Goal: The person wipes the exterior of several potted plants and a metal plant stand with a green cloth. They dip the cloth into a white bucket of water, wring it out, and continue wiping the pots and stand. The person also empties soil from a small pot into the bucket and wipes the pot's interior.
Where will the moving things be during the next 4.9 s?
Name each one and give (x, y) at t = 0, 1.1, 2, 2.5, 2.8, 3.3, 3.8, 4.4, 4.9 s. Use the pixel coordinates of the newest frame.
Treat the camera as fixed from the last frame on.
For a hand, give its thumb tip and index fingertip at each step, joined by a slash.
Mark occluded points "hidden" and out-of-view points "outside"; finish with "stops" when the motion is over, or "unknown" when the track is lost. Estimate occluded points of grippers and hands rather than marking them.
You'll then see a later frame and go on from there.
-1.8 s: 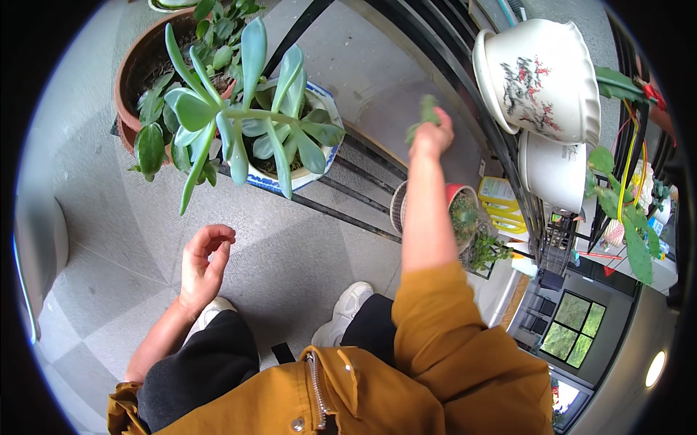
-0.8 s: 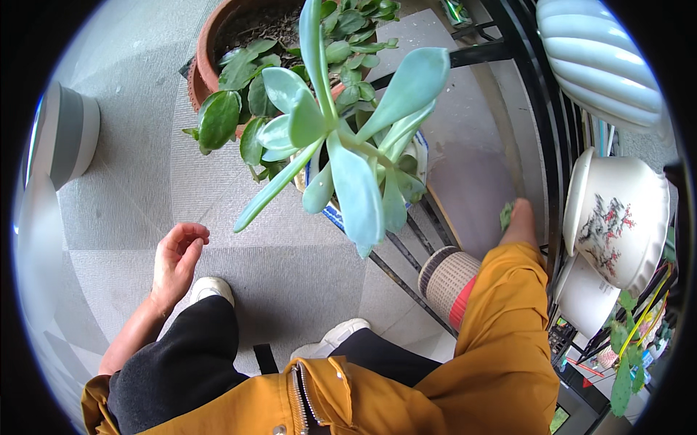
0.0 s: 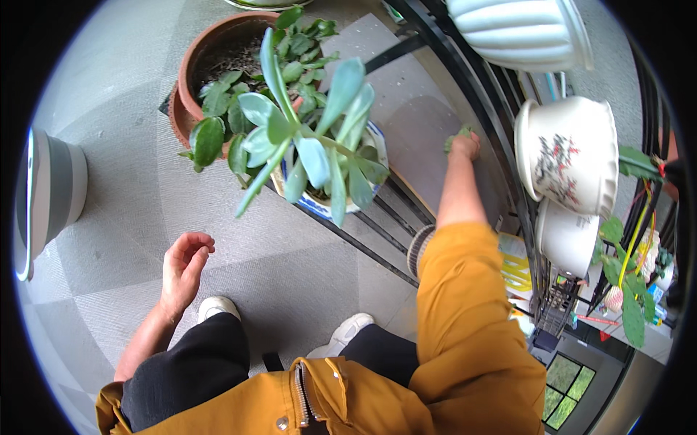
green cloth: (455, 139) (429, 137) (424, 103) (338, 28) (385, 28) hidden hidden (322, 80) (379, 212)
left hand: (204, 251)/(207, 244) (203, 249)/(207, 243) (197, 251)/(200, 243) (201, 254)/(205, 246) (198, 258)/(200, 251) (202, 262)/(204, 256) (208, 259)/(212, 251) (199, 255)/(203, 250) (243, 246)/(249, 242)
right hand: (461, 131)/(465, 124) (435, 142)/(438, 128) (433, 88)/(439, 81) (355, 53)/(338, 44) (389, 32)/(385, 20) (378, 27)/(367, 17) (316, 99)/(300, 91) (341, 90)/(326, 87) (388, 224)/(383, 215)

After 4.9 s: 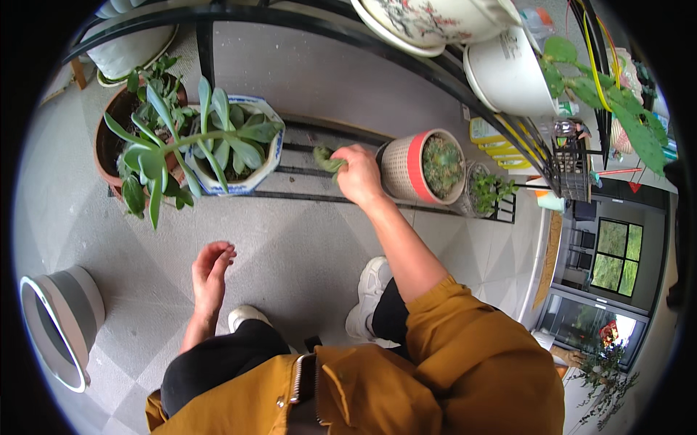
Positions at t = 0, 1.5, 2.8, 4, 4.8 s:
green cloth: (327, 160) (496, 191) (499, 215) (471, 156) (475, 216)
left hand: (226, 254)/(230, 248) (449, 216)/(429, 183) (449, 200)/(443, 188) (446, 194)/(442, 186) (453, 191)/(450, 183)
right hand: (342, 165)/(332, 160) (496, 194)/(499, 187) (507, 215)/(512, 208) (480, 162)/(469, 150) (465, 224)/(475, 216)

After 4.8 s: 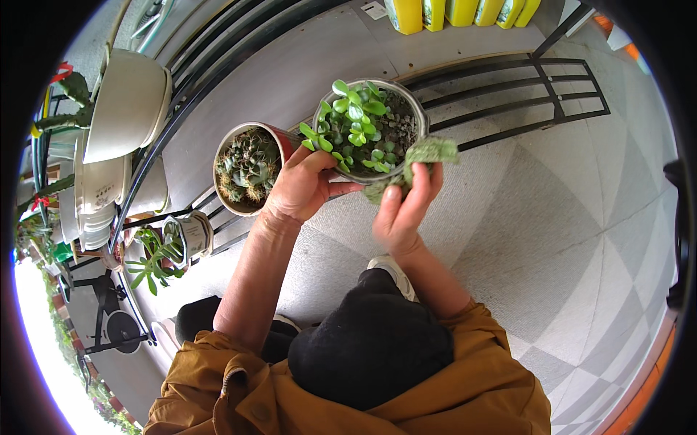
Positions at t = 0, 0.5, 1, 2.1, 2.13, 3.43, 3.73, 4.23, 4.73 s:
green cloth: (419, 159) (399, 75) (458, 108) (456, 118) (456, 119) (423, 246) (436, 240) (435, 223) (415, 95)
grey ribbed pot with small leafy plant: (370, 130) (385, 135) (404, 101) (404, 103) (401, 106) (466, 80) (479, 79) (491, 78) (497, 81)
left hand: (332, 156)/(347, 139) (341, 145)/(351, 111) (334, 67)/(365, 70) (379, 130)/(383, 107) (376, 135)/(382, 113) (442, 100)/(450, 95) (461, 92)/(464, 90) (470, 84)/(467, 81) (334, 228)/(341, 217)
right hand: (394, 186)/(418, 159) (426, 82)/(401, 74) (470, 104)/(463, 87) (461, 81)/(441, 73) (461, 83)/(440, 75) (434, 236)/(420, 238) (449, 231)/(434, 227) (447, 217)/(433, 208) (424, 121)/(423, 99)

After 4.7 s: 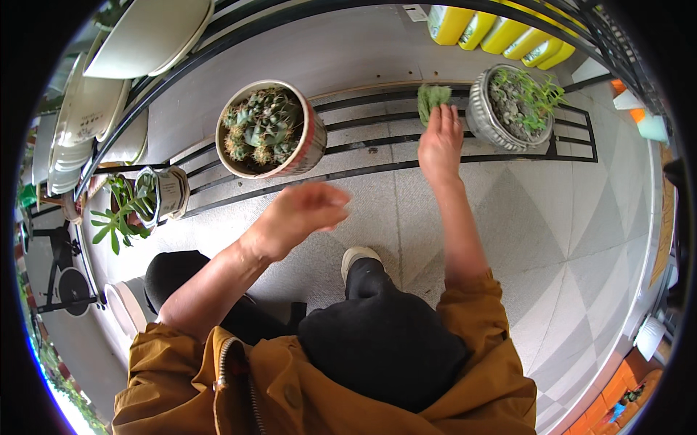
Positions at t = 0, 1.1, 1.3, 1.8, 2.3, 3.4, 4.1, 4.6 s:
green cloth: (432, 101) (385, 137) (443, 128) (303, 219) (355, 173) (320, 121) (329, 81) (321, 67)
woven-pattern cactus pot with red band: (270, 130) (270, 130) (270, 130) (270, 130) (270, 130) (267, 130) (280, 114) (283, 114)
left hand: (342, 208)/(345, 199) (306, 223)/(303, 222) (312, 218)/(307, 208) (284, 196)/(298, 202) (239, 177)/(234, 161) (239, 172)/(240, 145) (224, 77)/(247, 78) (249, 93)/(254, 93)
right hand: (434, 127)/(439, 107) (404, 130)/(395, 111) (436, 151)/(435, 132) (317, 198)/(307, 185) (368, 175)/(374, 145) (322, 135)/(324, 113) (350, 90)/(332, 77) (347, 73)/(327, 66)

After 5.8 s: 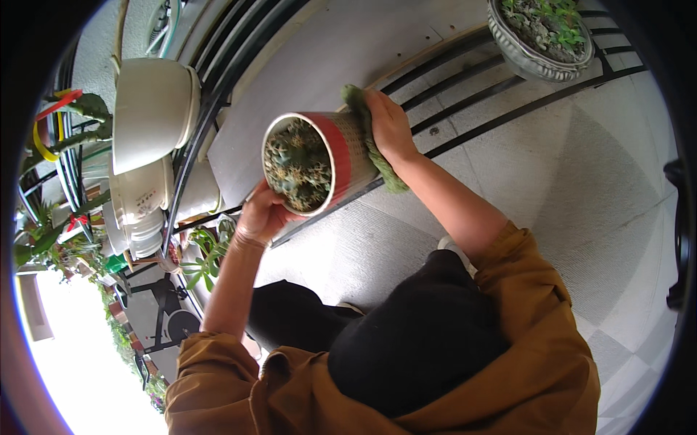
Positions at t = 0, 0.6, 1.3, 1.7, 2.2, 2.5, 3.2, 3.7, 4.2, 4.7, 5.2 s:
green cloth: (367, 133) (457, 157) (358, 111) (289, 177) (367, 105) (285, 164) (391, 147) (335, 186) (285, 195) (346, 156) (358, 120)
woven-pattern cactus pot with red band: (316, 161) (393, 96) (422, 87) stops
left hand: (281, 197)/(293, 163) (355, 141)/(364, 111) (259, 231)/(271, 210) (300, 284)/(309, 271) (319, 276)/(329, 266) (323, 277)/(332, 269) (319, 277)/(325, 270) (315, 275)/(321, 268) (311, 278)/(316, 272) stops
right hand: (371, 94)/(357, 98) (474, 141)/(468, 129) (365, 148)/(367, 123) (304, 195)/(289, 180) (370, 119)/(362, 96) (297, 177)/(284, 168) (389, 158)/(386, 143) (345, 203)/(333, 193) (297, 201)/(286, 194) (329, 121)/(339, 117) (348, 102)/(347, 86)

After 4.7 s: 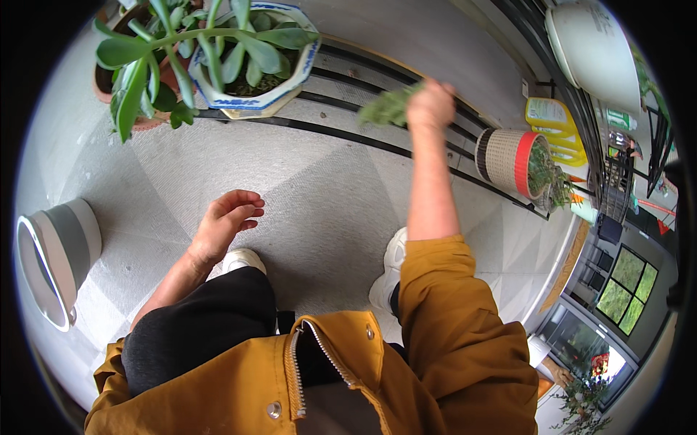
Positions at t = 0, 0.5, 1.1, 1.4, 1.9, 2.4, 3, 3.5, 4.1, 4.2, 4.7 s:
green cloth: (390, 107) (463, 119) (332, 74) (452, 243) (493, 198) (458, 172) (501, 147) (502, 135) (491, 145) (505, 151) (470, 155)
woven-pattern cactus pot with red band: (514, 162) (514, 162) (514, 162) (514, 162) (517, 158) (481, 118) (460, 109) (465, 109) (464, 107) (468, 109) (486, 121)
left hand: (251, 207)/(259, 200) (248, 208)/(256, 199) (269, 200)/(278, 192) (441, 163)/(423, 153) (496, 183)/(508, 125) (458, 156)/(471, 82) (424, 149)/(427, 64) (431, 151)/(430, 67) (433, 148)/(433, 78) (436, 151)/(435, 75) (451, 156)/(459, 87)
right hand: (429, 83)/(430, 87) (481, 112)/(491, 107) (353, 74)/(344, 79) (465, 210)/(460, 207) (510, 173)/(508, 164) (473, 142)/(470, 128) (506, 133)/(504, 128) (503, 145)/(501, 130) (494, 158)/(492, 149) (504, 165)/(504, 157) (476, 169)/(475, 161)

